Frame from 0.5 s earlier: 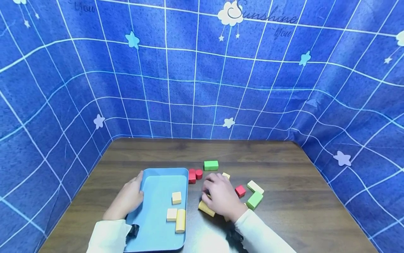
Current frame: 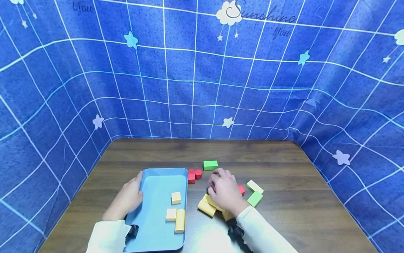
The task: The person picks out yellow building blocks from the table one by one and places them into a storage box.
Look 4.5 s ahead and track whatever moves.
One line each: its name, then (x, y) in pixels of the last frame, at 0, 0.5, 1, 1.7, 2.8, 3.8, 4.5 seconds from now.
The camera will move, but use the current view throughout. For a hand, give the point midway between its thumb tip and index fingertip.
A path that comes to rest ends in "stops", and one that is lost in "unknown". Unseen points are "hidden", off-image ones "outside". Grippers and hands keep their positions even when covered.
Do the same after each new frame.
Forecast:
yellow cube block: (224, 178) (224, 178) (225, 175) (224, 174) (223, 173) (217, 173) (208, 178)
right hand: (206, 186) (212, 181) (213, 181) (213, 182) (211, 177) (205, 172) (202, 174)

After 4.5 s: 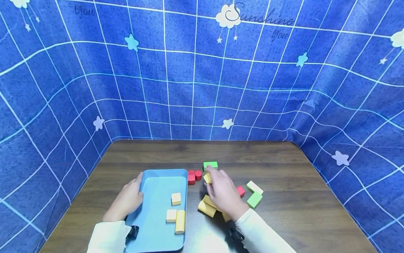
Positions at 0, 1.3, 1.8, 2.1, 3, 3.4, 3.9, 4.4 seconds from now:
yellow cube block: (208, 179) (197, 184) (190, 188) (186, 189) (175, 195) (169, 200) (166, 203) (167, 205)
right hand: (202, 175) (191, 184) (184, 188) (180, 189) (173, 202) (168, 206) (163, 207) (163, 207)

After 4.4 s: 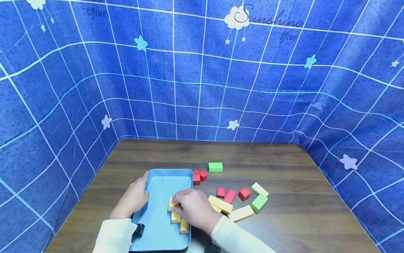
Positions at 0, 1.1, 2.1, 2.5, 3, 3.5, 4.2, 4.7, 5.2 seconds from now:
right hand: (168, 206) (168, 209) (169, 213) (170, 212) (171, 212) (174, 210) (177, 205) (184, 203) (188, 200)

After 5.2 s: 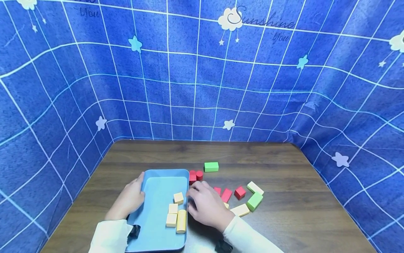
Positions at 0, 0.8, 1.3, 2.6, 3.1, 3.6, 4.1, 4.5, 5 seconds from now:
yellow cylinder block: hidden hidden hidden (200, 204) (200, 202) (201, 206) (200, 197) (198, 190) (193, 192)
right hand: (184, 200) (190, 201) (192, 203) (193, 206) (192, 204) (191, 200) (191, 194) (189, 189) (184, 191)

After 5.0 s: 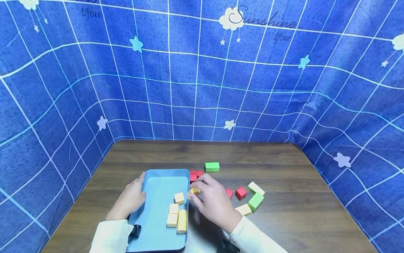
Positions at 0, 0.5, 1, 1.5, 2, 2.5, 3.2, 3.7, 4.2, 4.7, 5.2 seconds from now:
yellow cylinder block: (194, 192) (188, 197) (186, 201) (183, 205) (179, 207) stops
right hand: (185, 192) (183, 196) (181, 200) (178, 207) (177, 209) (178, 213) (178, 212) (180, 211) (187, 211) (194, 209) (198, 207)

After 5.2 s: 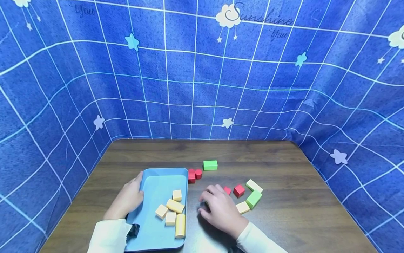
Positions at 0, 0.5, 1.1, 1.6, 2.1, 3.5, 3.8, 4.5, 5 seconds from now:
long yellow rectangular block: hidden (210, 206) (212, 205) (213, 205) (213, 205) (206, 198) (203, 199) (192, 207) (190, 210)
right hand: (196, 206) (201, 207) (205, 208) (207, 206) (207, 207) (202, 198) (198, 199) (188, 206) (183, 210)

